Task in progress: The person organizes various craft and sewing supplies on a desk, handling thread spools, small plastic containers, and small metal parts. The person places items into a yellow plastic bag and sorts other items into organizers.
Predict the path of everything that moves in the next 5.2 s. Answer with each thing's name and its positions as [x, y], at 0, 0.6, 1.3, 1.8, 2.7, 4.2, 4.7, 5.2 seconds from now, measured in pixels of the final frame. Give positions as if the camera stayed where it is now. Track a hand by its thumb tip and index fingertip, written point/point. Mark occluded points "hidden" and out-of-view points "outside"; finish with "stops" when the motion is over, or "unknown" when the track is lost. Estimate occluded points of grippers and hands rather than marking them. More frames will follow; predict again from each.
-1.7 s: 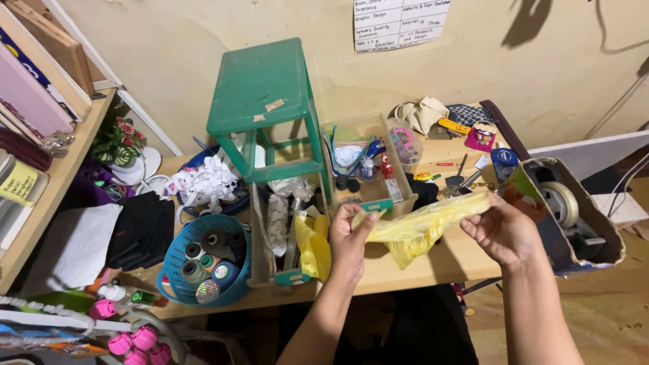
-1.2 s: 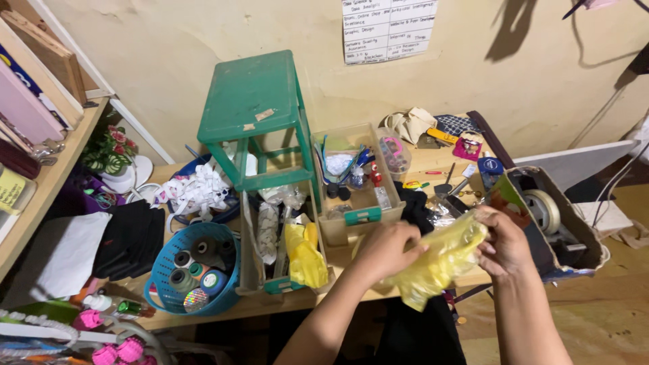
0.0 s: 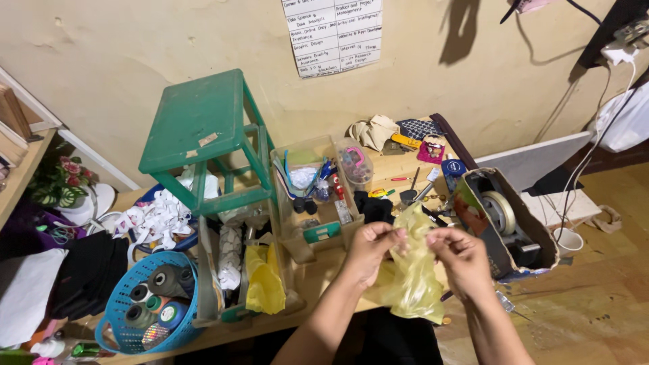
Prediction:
translucent yellow plastic bag: [414, 266] [394, 260] [347, 296] [387, 267] [367, 244] [372, 281] [378, 283] [364, 277]
black rectangular case: [434, 216] [434, 216] [434, 216] [434, 216] [434, 216] [434, 216] [434, 216] [408, 241]
left hand: [401, 231]/[400, 236] [359, 213]/[365, 213] [377, 256]/[377, 255] [344, 264]/[358, 257] [301, 263]/[297, 222] [365, 290]/[374, 253] [357, 219]/[354, 218] [363, 232]/[354, 241]
right hand: [431, 241]/[429, 238] [427, 256]/[416, 245] [375, 268]/[379, 217] [444, 217]/[443, 219] [438, 263]/[431, 223] [395, 230]/[398, 231] [417, 246]/[409, 240] [413, 229]/[407, 215]

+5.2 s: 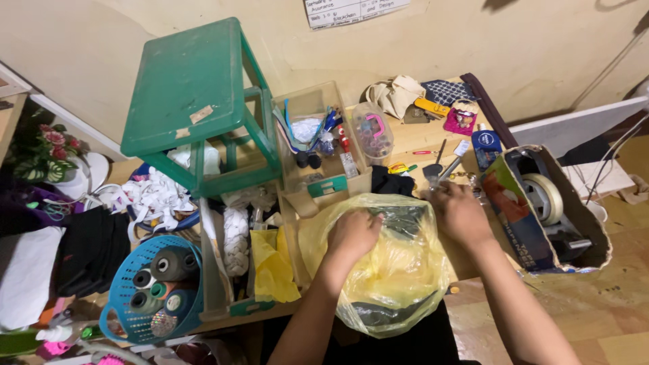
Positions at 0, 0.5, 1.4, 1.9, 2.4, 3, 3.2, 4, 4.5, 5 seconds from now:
black rectangular case: [427, 229] [401, 257] [370, 224] stops
thin white plastic sticks: hidden [451, 205] [442, 209] [457, 198] [374, 245] stops
small round white cap: hidden [436, 202] [436, 202] [436, 202] [436, 202] [454, 216] [442, 216] hidden hidden hidden
small black fabric scrap: [432, 171] [432, 171] [432, 171] [432, 171] [432, 171] [432, 171] [432, 171] [432, 171] [435, 183] [385, 234]
left hand: [381, 217]/[369, 224] [358, 188]/[362, 183] [374, 236]/[363, 213] [359, 219]/[352, 204] [354, 218]/[354, 206] [365, 224]/[364, 215] [365, 223]/[361, 210] [359, 239]/[355, 220] [366, 230]/[367, 218] [383, 227]/[381, 233]
right hand: [435, 212]/[428, 196] [389, 240]/[387, 240] [446, 213]/[450, 205] [462, 198]/[457, 199] [448, 201]/[448, 193] [465, 211]/[457, 205] [456, 215]/[446, 208] [434, 172]/[440, 160] [445, 190]/[449, 187] [402, 241]/[400, 238]

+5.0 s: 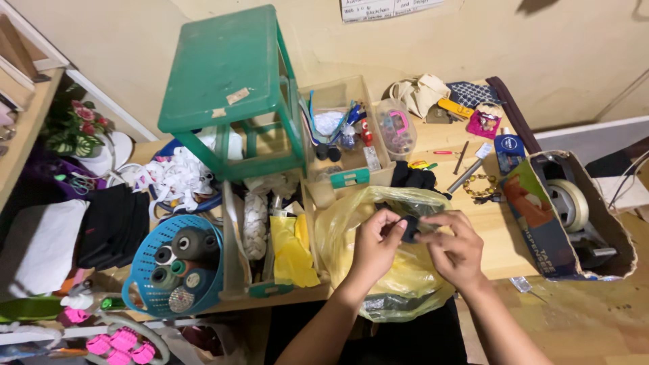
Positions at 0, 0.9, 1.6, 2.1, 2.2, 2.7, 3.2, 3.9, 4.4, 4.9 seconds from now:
small black fabric scrap: [409, 228] [333, 235] [146, 311] [131, 309] hidden hidden hidden hidden hidden hidden
yellow utility knife: [455, 107] [455, 107] [455, 107] [455, 107] [455, 107] [455, 107] [455, 107] [426, 132] [437, 138] [405, 128]
left hand: [407, 222]/[404, 227] [329, 234]/[327, 236] [146, 318]/[145, 321] [138, 310]/[128, 305] [123, 313]/[117, 308] [315, 234]/[311, 216] [408, 219]/[406, 207] [395, 210]/[392, 201] [398, 213]/[396, 205] [360, 215]/[353, 196]
right hand: [426, 236]/[424, 233] [353, 232]/[354, 230] [165, 286]/[164, 278] [166, 278]/[164, 271] [172, 274]/[169, 267] [418, 193]/[420, 187] [459, 156]/[467, 146] [432, 149]/[434, 136] [441, 143]/[445, 138] [412, 118]/[411, 118]

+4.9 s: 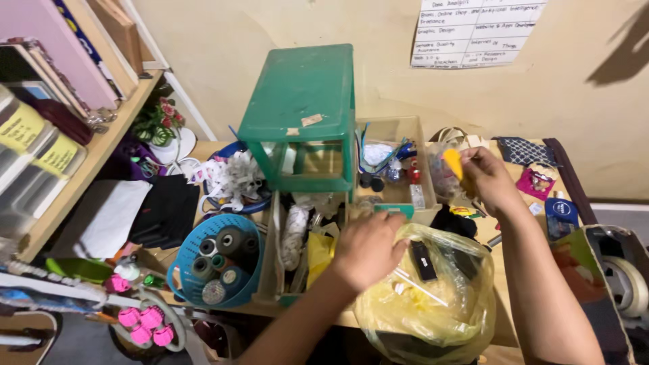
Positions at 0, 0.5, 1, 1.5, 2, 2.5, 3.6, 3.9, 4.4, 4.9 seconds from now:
yellow utility knife: [456, 167] [401, 169] [391, 182] [384, 194] stops
square metal needle plate: hidden hidden hidden hidden hidden [469, 201] [457, 247] [423, 261] [417, 265] [397, 274]
left hand: [403, 244]/[398, 224] [379, 226]/[375, 214] [380, 219]/[376, 208] [377, 220]/[377, 206] [379, 221]/[375, 208] [380, 223]/[376, 209] [397, 234]/[405, 208] [403, 252]/[399, 238] [414, 263]/[416, 260] [405, 240]/[403, 232]
right hand: [465, 159]/[464, 158] [413, 178]/[415, 163] [386, 195]/[387, 192] [401, 170]/[397, 167] [468, 205]/[468, 183] [470, 215]/[478, 191] [460, 256]/[458, 253] [431, 269]/[428, 261] [427, 271]/[422, 271] [493, 237]/[492, 237]

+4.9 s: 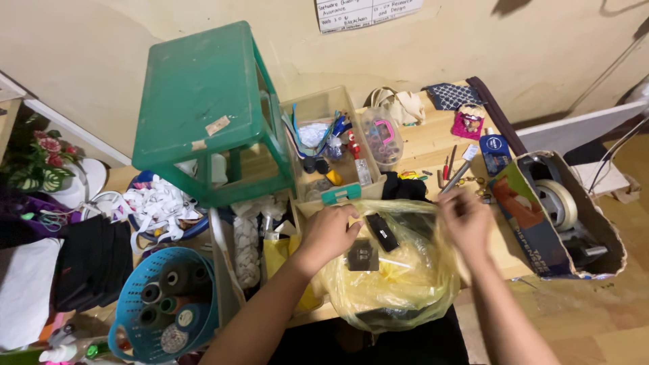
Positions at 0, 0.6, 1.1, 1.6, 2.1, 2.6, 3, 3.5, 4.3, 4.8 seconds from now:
red seam ripper: [445, 171] [449, 166] [451, 163] [397, 187] hidden hidden hidden [376, 124] [220, 118] [220, 118]
thin brown stick: [452, 160] [438, 163] [450, 149] [372, 186] hidden hidden hidden [388, 103] [359, 164] [341, 202]
left hand: [360, 225]/[356, 217] [361, 228]/[358, 219] [360, 229]/[357, 224] [356, 204]/[360, 194] [339, 188]/[355, 193] [328, 185]/[344, 195] [330, 183]/[344, 195] [328, 186]/[341, 198] [329, 177]/[342, 194] [318, 178]/[340, 164]
right hand: [442, 199]/[441, 199] [444, 175]/[454, 171] [451, 164]/[447, 161] [390, 190]/[386, 185] [366, 166]/[362, 166] [332, 169]/[326, 164] [346, 176]/[344, 174] [383, 109]/[380, 101] [266, 92]/[267, 88] [349, 212]/[345, 206]

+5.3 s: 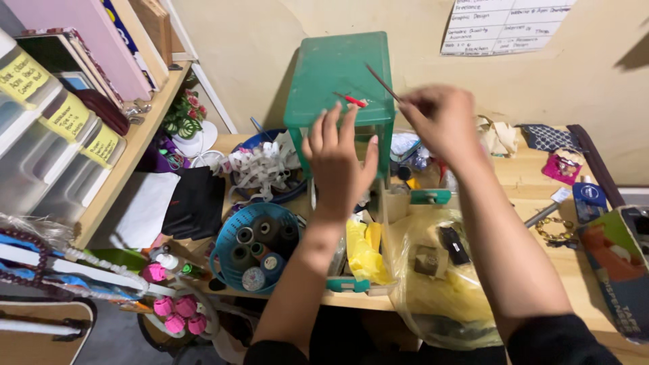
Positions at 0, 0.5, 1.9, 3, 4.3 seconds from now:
thin brown stick: [383, 83] [350, 82] [359, 77] stops
small pink pouch: [563, 166] [563, 166] [556, 147] [561, 117] [561, 117]
small white packet: [561, 195] [561, 195] [561, 195] [564, 168] [410, 172]
left hand: [373, 142]/[352, 108] [373, 135]/[346, 87] [451, 214]/[451, 204] [454, 213]/[453, 206] [441, 214]/[438, 208]
right hand: [406, 107]/[407, 101] [367, 90]/[369, 78] [548, 154]/[571, 148] [566, 166]/[568, 168] [480, 200]/[487, 180]

